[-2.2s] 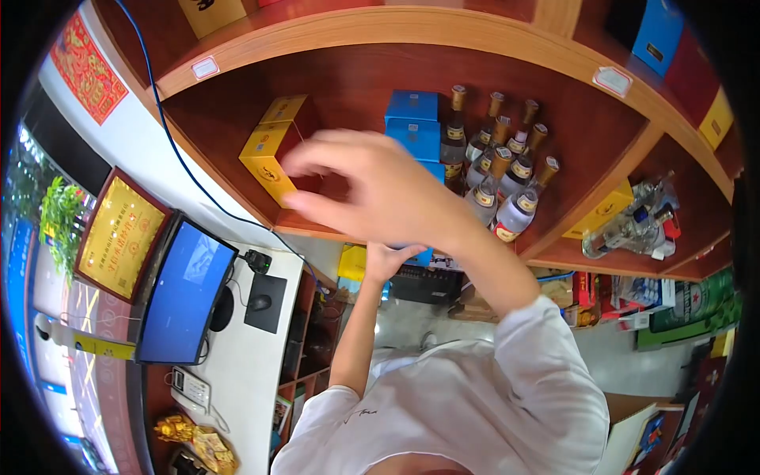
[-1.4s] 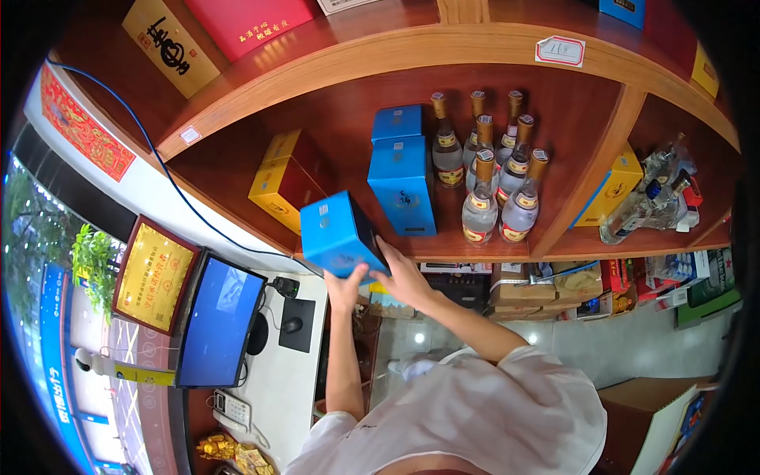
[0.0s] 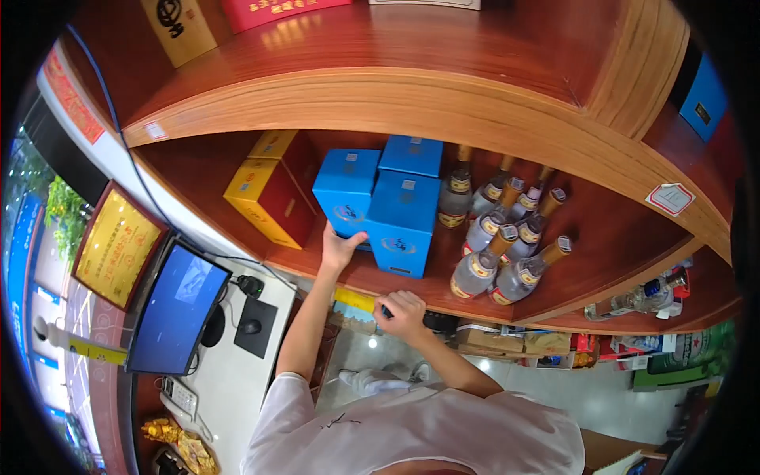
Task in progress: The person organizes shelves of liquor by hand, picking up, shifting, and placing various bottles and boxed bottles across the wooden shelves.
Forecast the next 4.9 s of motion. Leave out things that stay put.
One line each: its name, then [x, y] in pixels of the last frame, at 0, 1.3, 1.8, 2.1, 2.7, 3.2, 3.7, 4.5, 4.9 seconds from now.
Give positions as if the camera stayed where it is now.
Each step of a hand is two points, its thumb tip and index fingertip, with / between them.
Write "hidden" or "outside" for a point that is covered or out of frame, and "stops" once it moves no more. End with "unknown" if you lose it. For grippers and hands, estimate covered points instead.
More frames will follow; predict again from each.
blue liquor box: [347, 192] [356, 178] stops
left hand: [368, 234]/[349, 213] [354, 227]/[345, 219] [342, 244]/[343, 243] [342, 245]/[342, 244] [343, 254]/[345, 252] [332, 270]/[333, 268] [354, 367]/[354, 364] [321, 399]/[321, 395] [375, 414]/[387, 376]
right hand: [379, 302]/[382, 304] [379, 305]/[381, 304] [378, 301]/[380, 300] [379, 300]/[380, 298] [376, 292]/[380, 289] [406, 361]/[408, 356] [580, 421]/[589, 404] unknown

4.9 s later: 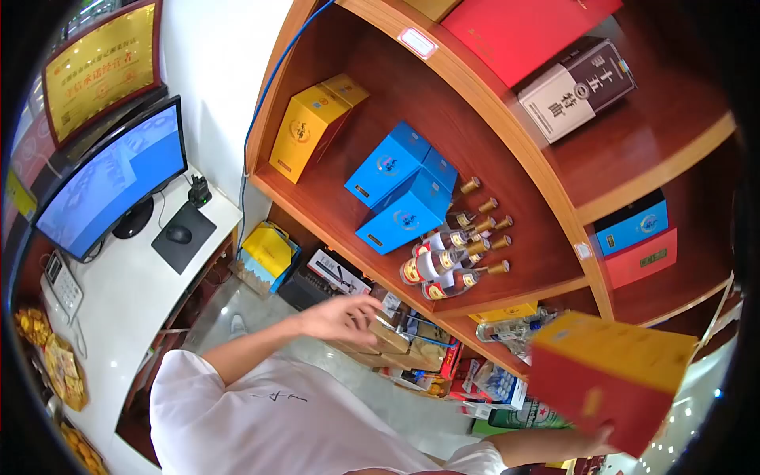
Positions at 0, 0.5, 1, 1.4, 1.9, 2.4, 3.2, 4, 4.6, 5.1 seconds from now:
yellow and red liquor box: [608, 378] [354, 185] [350, 176] [340, 163] [346, 147] [351, 143] [360, 135] stops
blue liquor box: [631, 223] [631, 223] [631, 223] [631, 223] [631, 223] [631, 223] [631, 223] [641, 237] [631, 223] [640, 273]
left hand: [366, 343]/[381, 311] [309, 211]/[319, 221] [315, 210]/[306, 195] [307, 189]/[300, 190] [338, 190]/[331, 191] [345, 176]/[342, 172] [331, 222]/[335, 217] [363, 348]/[370, 341] [399, 358]/[403, 350] [383, 346]/[383, 340]
right hand: [609, 393]/[654, 402] [329, 185]/[380, 162] [319, 180]/[373, 163] [338, 183]/[365, 168] [340, 182]/[353, 180] [335, 196]/[335, 205] [417, 302]/[420, 293] [662, 248]/[678, 239] [652, 226]/[674, 205] [638, 302]/[673, 277]

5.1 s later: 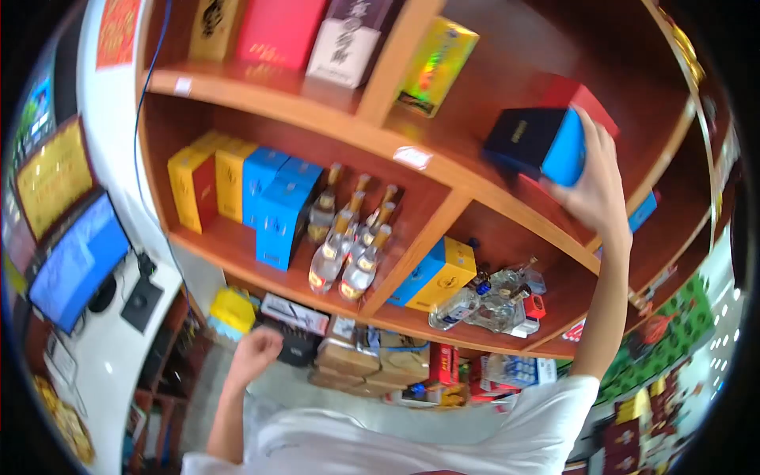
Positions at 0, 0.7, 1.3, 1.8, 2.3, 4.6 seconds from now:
blue liquor box: [537, 145] [231, 281] [232, 201] [255, 203] [247, 206] [247, 206]
blue liquor box: [642, 211] hidden hidden hidden hidden [643, 271]
left hand: [280, 348]/[280, 342] [217, 313]/[230, 277] [220, 232]/[212, 220] [240, 235]/[229, 214] [227, 242]/[219, 224] [649, 253]/[676, 232]
right hand: [554, 178]/[576, 109] [201, 324]/[240, 234] [225, 204]/[240, 157] [265, 248]/[269, 243] [283, 372]/[287, 368] [686, 309]/[686, 295]

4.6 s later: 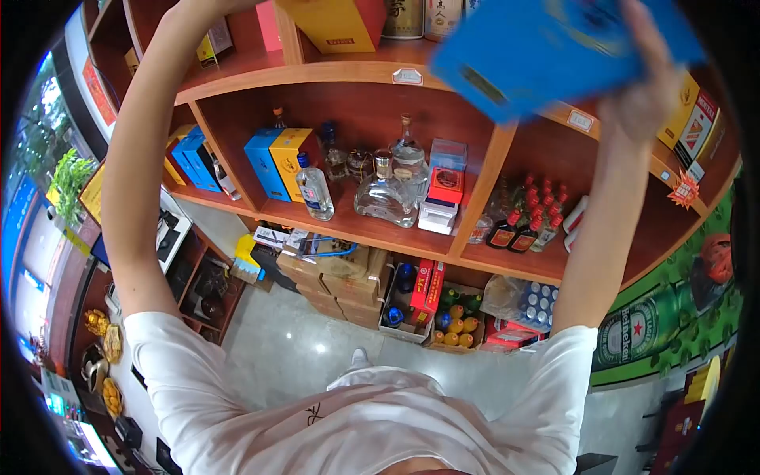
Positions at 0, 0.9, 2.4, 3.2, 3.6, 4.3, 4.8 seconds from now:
yellow and red liquor box: [336, 24] [212, 357] [147, 192] [152, 151] [157, 148] [174, 155] [175, 157]
blue liquor box: [558, 50] [286, 295] [158, 181] [166, 198] [164, 193] [167, 189] [137, 161]
left hand: outside [210, 378]/[192, 343] [142, 201]/[141, 180] [145, 156]/[154, 132] [150, 153]/[159, 129] [172, 161]/[178, 138] [147, 170]/[153, 145]

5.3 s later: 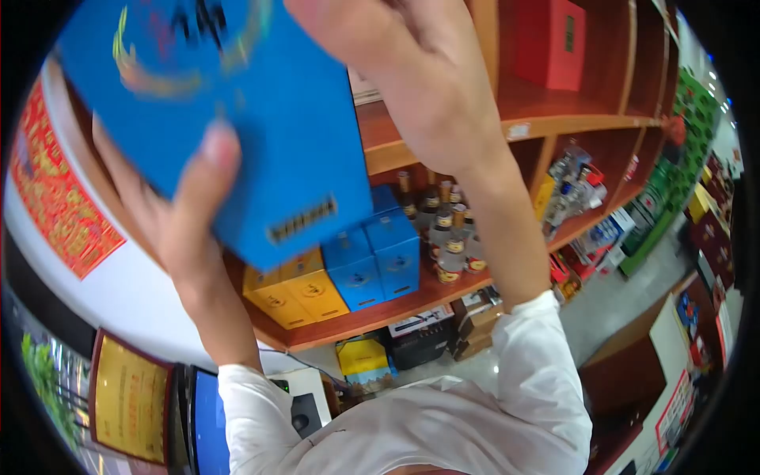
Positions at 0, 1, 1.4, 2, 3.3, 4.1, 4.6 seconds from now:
blue liquor box: [232, 113] [237, 108] [257, 80] [350, 33] stops
clear bottle with red label: [452, 252] [452, 252] [452, 252] [452, 252] [442, 248] [618, 87] [498, 57]
clear bottle with red label: [475, 249] [475, 249] [475, 249] [475, 249] [471, 245] [645, 90] [540, 63]
left hand: [236, 137]/[139, 87] [236, 106]/[186, 80] [279, 119]/[213, 72] [479, 238]/[458, 218] [456, 231]/[455, 235] [622, 19]/outside [506, 5]/[494, 8]
right hand: [249, 39]/outside [291, 159]/[302, 74] [559, 241]/[556, 215] [500, 240]/[515, 203] [471, 240]/[473, 224] [652, 52]/[646, 39] [530, 15]/[528, 15]

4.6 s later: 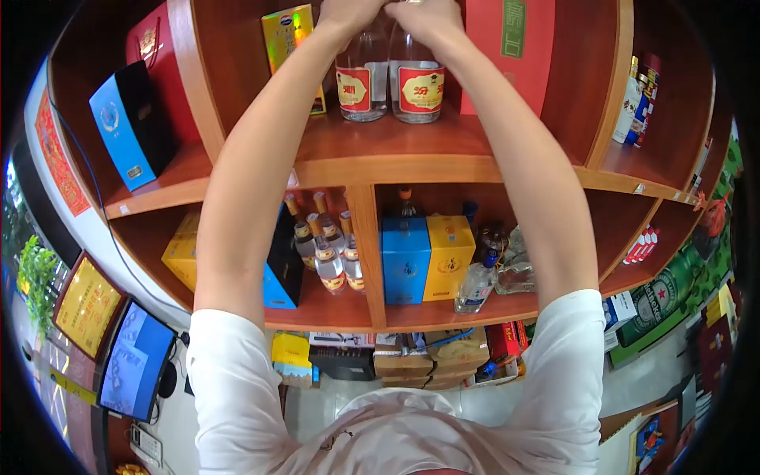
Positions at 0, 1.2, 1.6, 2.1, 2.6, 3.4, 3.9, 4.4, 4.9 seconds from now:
clear bottle with red label: [362, 74] [386, 67] [384, 44] [373, 54] [366, 61] [299, 73] stops
clear bottle with red label: [417, 74] [417, 59] [417, 59] [417, 59] [417, 59] [409, 65] [403, 62] [357, 60] [348, 56]
shiny gold liquor box: [292, 47] [310, 60] [292, 54] [422, 74] [520, 71] [525, 58] stops
left hand: [376, 1]/[371, 9] [302, 41]/outside [286, 77]/[311, 2] outside [394, 42]/outside [327, 54]/[324, 16] [329, 50]/[319, 37] [340, 19]/[331, 15] [348, 42]/[339, 32]
right hand: [392, 6]/[402, 7] [368, 0]/outside [287, 102]/[295, 21] [430, 33]/outside [530, 57]/[538, 22] [398, 63]/[396, 3] [405, 79]/[381, 27] [345, 74]/[347, 38] [355, 36]/outside

